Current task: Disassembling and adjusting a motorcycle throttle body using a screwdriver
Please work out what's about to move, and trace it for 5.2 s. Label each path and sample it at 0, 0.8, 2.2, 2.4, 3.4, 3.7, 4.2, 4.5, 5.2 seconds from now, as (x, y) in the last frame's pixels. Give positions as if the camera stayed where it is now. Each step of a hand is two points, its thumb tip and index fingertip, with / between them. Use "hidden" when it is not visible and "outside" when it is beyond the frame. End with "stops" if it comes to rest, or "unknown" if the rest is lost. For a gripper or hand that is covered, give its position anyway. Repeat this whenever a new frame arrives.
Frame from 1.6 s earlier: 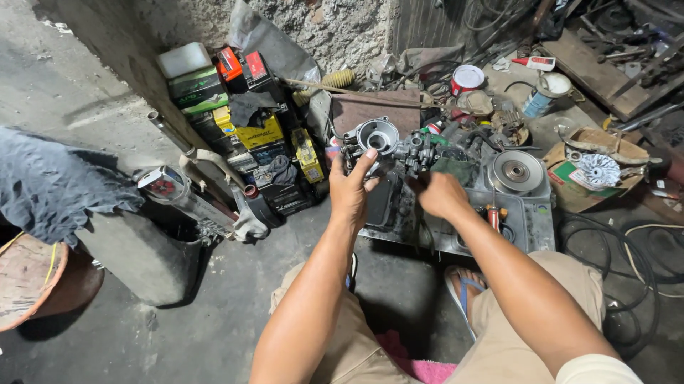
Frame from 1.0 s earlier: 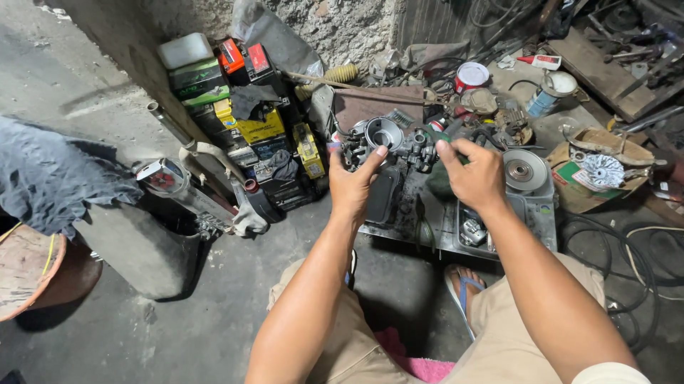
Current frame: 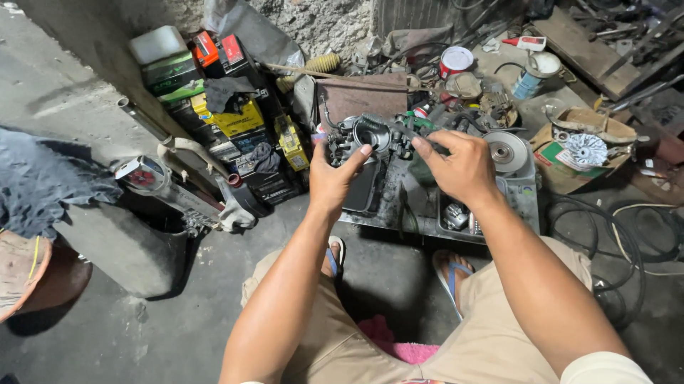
silver metal throttle body (carburetor): (358, 141) (360, 140) (353, 135) (357, 135) (357, 138) (369, 155) (355, 139) (357, 141) (367, 149)
dark slim cleaning brush: (406, 133) (415, 132) (408, 135) (405, 137) (406, 140) (406, 149) (405, 147) (406, 148) (409, 142)
left hand: (372, 147)/(342, 135) (368, 145)/(341, 135) (359, 144)/(334, 126) (363, 147)/(332, 126) (367, 146)/(333, 130) (368, 155)/(359, 142) (362, 147)/(331, 133) (364, 148)/(327, 132) (369, 155)/(353, 133)
right hand: (415, 141)/(427, 143) (424, 141)/(433, 145) (423, 146)/(429, 142) (424, 147)/(427, 142) (424, 155)/(425, 151) (431, 154)/(429, 146) (420, 163)/(420, 157) (421, 164)/(419, 157) (434, 154)/(432, 145)

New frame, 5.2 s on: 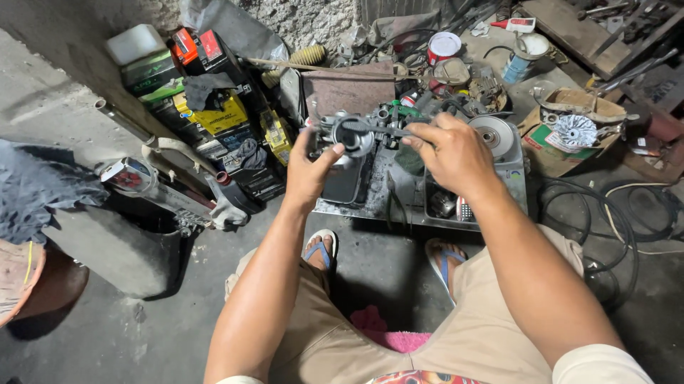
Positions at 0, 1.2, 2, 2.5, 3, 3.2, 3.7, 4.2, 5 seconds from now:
silver metal throttle body (carburetor): (343, 139) (315, 123) (334, 127) (333, 127) (313, 126) (314, 127) stops
left hand: (345, 145)/(330, 124) (331, 132)/(280, 115) (344, 138)/(309, 121) (340, 134)/(311, 124) (320, 122)/(295, 121) (319, 125)/(297, 123) (322, 124)/(299, 124) stops
right hand: (411, 141)/(409, 132) (402, 146)/(401, 137) (396, 141)/(394, 138) (402, 140)/(400, 134) (403, 146)/(402, 142) (406, 145)/(405, 141) (407, 144)/(406, 141) (406, 143)/(407, 139) (402, 144)/(404, 143)

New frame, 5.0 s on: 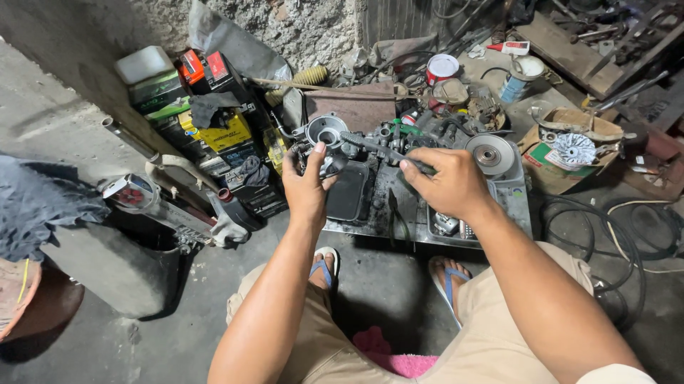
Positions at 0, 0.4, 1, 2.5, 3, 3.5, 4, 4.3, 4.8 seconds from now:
silver metal throttle body (carburetor): (323, 144) (320, 146) (325, 149) (329, 148) (335, 148) (334, 147) (334, 146) (342, 150) (340, 150)
dark slim cleaning brush: (387, 153) (384, 149) (375, 153) (390, 154) (379, 164) (385, 160) stops
left hand: (324, 143)/(306, 144) (293, 140)/(313, 143) (298, 143)/(322, 144) (312, 144)/(315, 143) (330, 150)/(317, 142) (329, 150)/(316, 142) (330, 149)/(316, 140) (341, 153)/(323, 143) (339, 153)/(322, 144)
right hand: (406, 163)/(408, 162) (404, 160)/(399, 158) (396, 164)/(388, 155) (408, 160)/(406, 153) (401, 164)/(398, 157) (409, 160)/(407, 151) (414, 157)/(412, 148) (405, 163)/(403, 154) (405, 161)/(404, 153)

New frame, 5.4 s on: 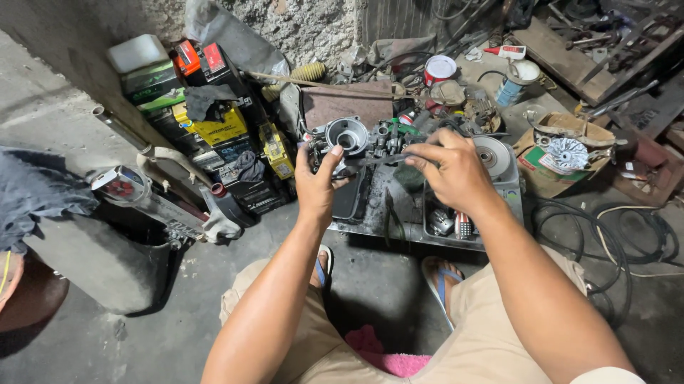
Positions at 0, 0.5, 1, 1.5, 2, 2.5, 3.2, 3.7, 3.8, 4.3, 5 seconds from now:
dark slim cleaning brush: (388, 159) (384, 163) (380, 167) (379, 166) (382, 170) (387, 173) (389, 167) (387, 166) (387, 168) (381, 156) (377, 151)
left hand: (340, 147)/(320, 139) (339, 150)/(315, 140) (350, 150)/(316, 138) (348, 147)/(310, 137) (356, 149)/(312, 135) (368, 154)/(323, 136) (365, 152)/(321, 138) (360, 148)/(321, 138) (363, 148)/(325, 137) (324, 136)/(333, 143) (299, 135)/(332, 139)
right hand: (409, 161)/(407, 153) (402, 166)/(399, 158) (389, 171)/(397, 163) (393, 170)/(401, 163) (394, 175)/(401, 168) (391, 180)/(399, 171) (399, 172)/(406, 164) (399, 172)/(405, 163) (396, 174)/(403, 166) (401, 162)/(403, 158) (393, 159)/(394, 158)

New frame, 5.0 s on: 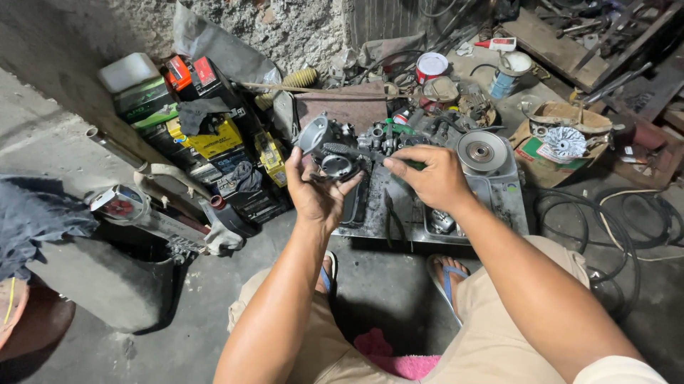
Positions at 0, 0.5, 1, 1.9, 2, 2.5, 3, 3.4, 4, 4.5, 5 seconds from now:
left hand: (293, 145)/(326, 146) (284, 144)/(324, 142) (286, 144)/(327, 144) (284, 146)/(325, 144) (280, 145)/(319, 142) stops

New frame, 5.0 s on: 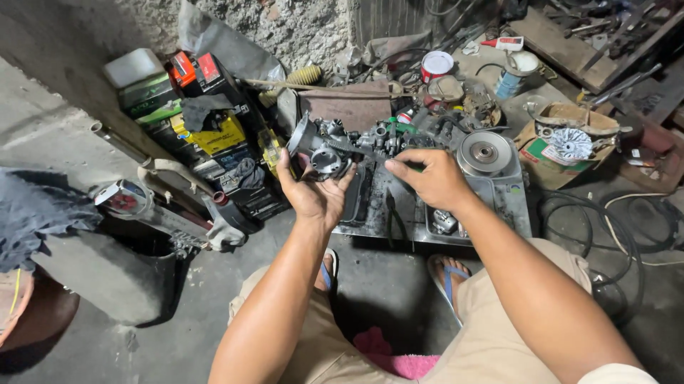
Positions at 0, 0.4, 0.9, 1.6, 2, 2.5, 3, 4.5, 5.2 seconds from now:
silver metal throttle body (carburetor): (321, 148) (319, 149) (336, 155) (338, 157) (341, 160) (344, 161) (348, 157) (319, 148) (327, 155)
dark slim cleaning brush: (374, 154) (379, 156) (372, 159) (392, 152) (383, 157) (389, 145) (403, 132) (394, 140) (380, 153)
left hand: (278, 145)/(315, 145) (276, 146)/(315, 146) (304, 145)/(335, 151) (310, 141)/(334, 149) (311, 142)/(341, 151) (314, 144)/(351, 157) (315, 138)/(357, 151) (278, 140)/(324, 142) (285, 151)/(335, 152)
right hand: (388, 163)/(390, 164) (393, 161)/(396, 160) (388, 164)/(392, 161) (412, 159)/(420, 157) (403, 162)/(411, 155) (406, 151)/(417, 142) (418, 141)/(427, 137) (414, 149)/(422, 149) (398, 160)/(407, 159)

